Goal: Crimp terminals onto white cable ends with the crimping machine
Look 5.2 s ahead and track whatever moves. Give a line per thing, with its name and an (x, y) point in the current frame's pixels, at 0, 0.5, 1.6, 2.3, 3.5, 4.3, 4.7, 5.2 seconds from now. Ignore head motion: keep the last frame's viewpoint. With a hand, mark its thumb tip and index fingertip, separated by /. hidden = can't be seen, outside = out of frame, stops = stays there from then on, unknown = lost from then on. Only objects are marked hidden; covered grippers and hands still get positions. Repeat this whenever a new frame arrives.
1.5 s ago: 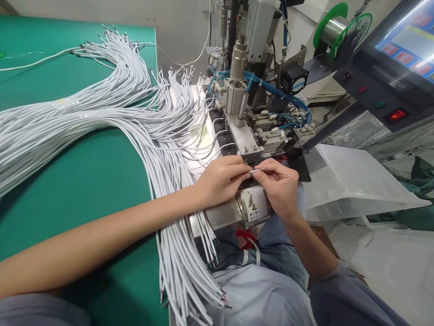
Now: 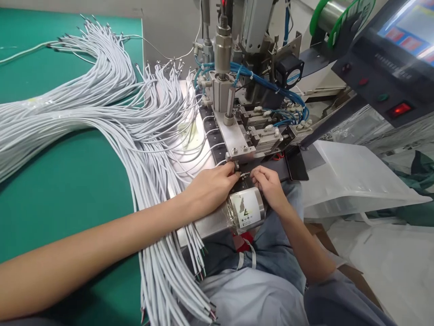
white cable: (242, 175) (244, 176) (232, 162) (218, 146) stops
white cable: hidden hidden (200, 234) (248, 179) (240, 174) (243, 177) stops
left hand: (230, 179)/(235, 178) (232, 183)/(239, 178) (216, 177)/(219, 182) (238, 178)/(242, 178) (233, 172)/(231, 180) (228, 179)/(236, 180) (230, 181)/(235, 181) (233, 182)/(237, 179)
right hand: (254, 171)/(251, 179) (246, 171)/(253, 179) (212, 245)/(212, 243) (251, 180)/(254, 174) (247, 173)/(247, 185) (256, 172)/(253, 180) (249, 171)/(253, 180) (248, 171)/(252, 180)

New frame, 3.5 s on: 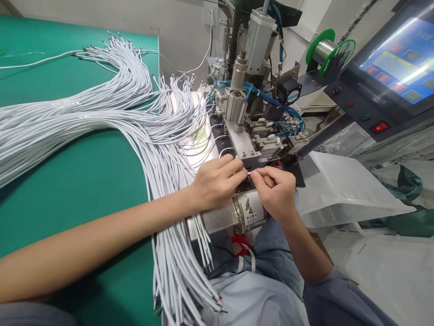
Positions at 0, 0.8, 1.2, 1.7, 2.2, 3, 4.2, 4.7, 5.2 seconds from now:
white cable: (248, 173) (247, 178) (246, 178) (248, 178) (248, 178) (248, 179) (236, 171) (225, 150) (225, 150)
left hand: (241, 172)/(238, 179) (234, 180)/(240, 182) (236, 182)/(240, 182) (238, 183)/(242, 180) (238, 183)/(240, 181) (238, 183)/(240, 182) (221, 179)/(223, 183) (247, 204)/(248, 211) (274, 221)/(279, 214)
right hand: (253, 173)/(253, 184) (259, 175)/(256, 182) (252, 174)/(256, 182) (252, 173)/(255, 182) (252, 173)/(256, 182) (252, 172)/(254, 180) (281, 190)/(276, 199) (208, 239)/(208, 233) (238, 217)/(235, 217)

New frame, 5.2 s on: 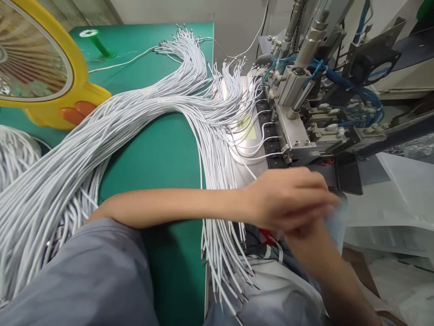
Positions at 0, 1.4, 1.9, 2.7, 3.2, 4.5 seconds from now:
white cable: (251, 172) (303, 165) (292, 166) (293, 167) (292, 168) (271, 134)
left hand: (332, 216)/(334, 211) (293, 164)/(292, 167) (279, 166)/(280, 169) (276, 172)/(286, 169) (277, 172)/(287, 168) (311, 222)/(302, 226)
right hand: (281, 202)/(277, 203) (309, 168)/(302, 176) (307, 167)/(302, 173) (297, 163)/(298, 172) (296, 162)/(298, 173) (269, 215)/(260, 214)

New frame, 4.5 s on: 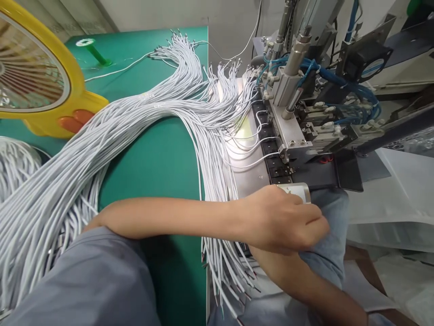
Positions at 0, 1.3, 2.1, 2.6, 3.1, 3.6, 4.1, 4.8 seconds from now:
left hand: (309, 222)/(300, 227) (291, 162)/(289, 166) (288, 160)/(280, 168) (280, 166)/(282, 169) (282, 168)/(285, 169) (282, 168)/(288, 168) (282, 169)/(287, 168) (280, 169)/(285, 170)
right hand: (268, 216)/(259, 215) (300, 162)/(293, 162) (297, 165)/(293, 173) (299, 165)/(294, 171) stops

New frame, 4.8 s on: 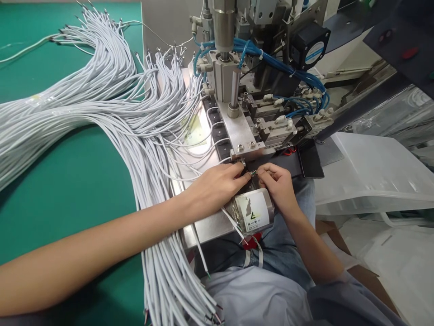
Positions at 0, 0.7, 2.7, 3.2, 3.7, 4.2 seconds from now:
white cable: (252, 174) (252, 174) (226, 165) stops
white cable: (231, 221) (231, 221) (231, 221) (210, 192) (212, 187) (196, 174)
left hand: (238, 180)/(247, 178) (236, 181)/(244, 179) outside outside outside (248, 216)/(263, 204)

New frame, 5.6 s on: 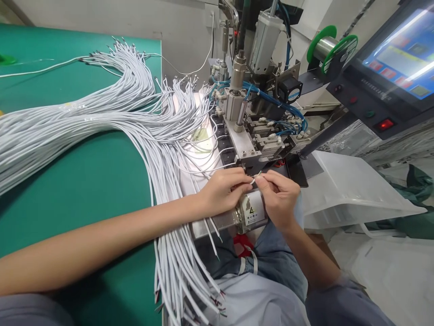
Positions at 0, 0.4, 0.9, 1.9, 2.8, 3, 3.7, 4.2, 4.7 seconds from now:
white cable: (254, 180) (252, 180) (248, 177) (249, 177) (225, 151) stops
white cable: hidden hidden hidden hidden (206, 242) (196, 210) (220, 173) (257, 182) (256, 180)
left hand: (251, 183)/(255, 187) (248, 182)/(253, 185) (240, 181)/(241, 182) (237, 183)/(244, 180) (240, 192)/(240, 196) (269, 240)/(262, 246) (262, 200)/(276, 184) (251, 183)/(259, 185) (250, 183)/(254, 185)
right hand: (259, 177)/(255, 187) (258, 176)/(261, 192) (256, 174)/(257, 182) (251, 171)/(256, 181) (209, 251)/(209, 249) (205, 238)/(204, 242) (249, 199)/(248, 195) (264, 180)/(265, 176) (262, 181)/(256, 184)

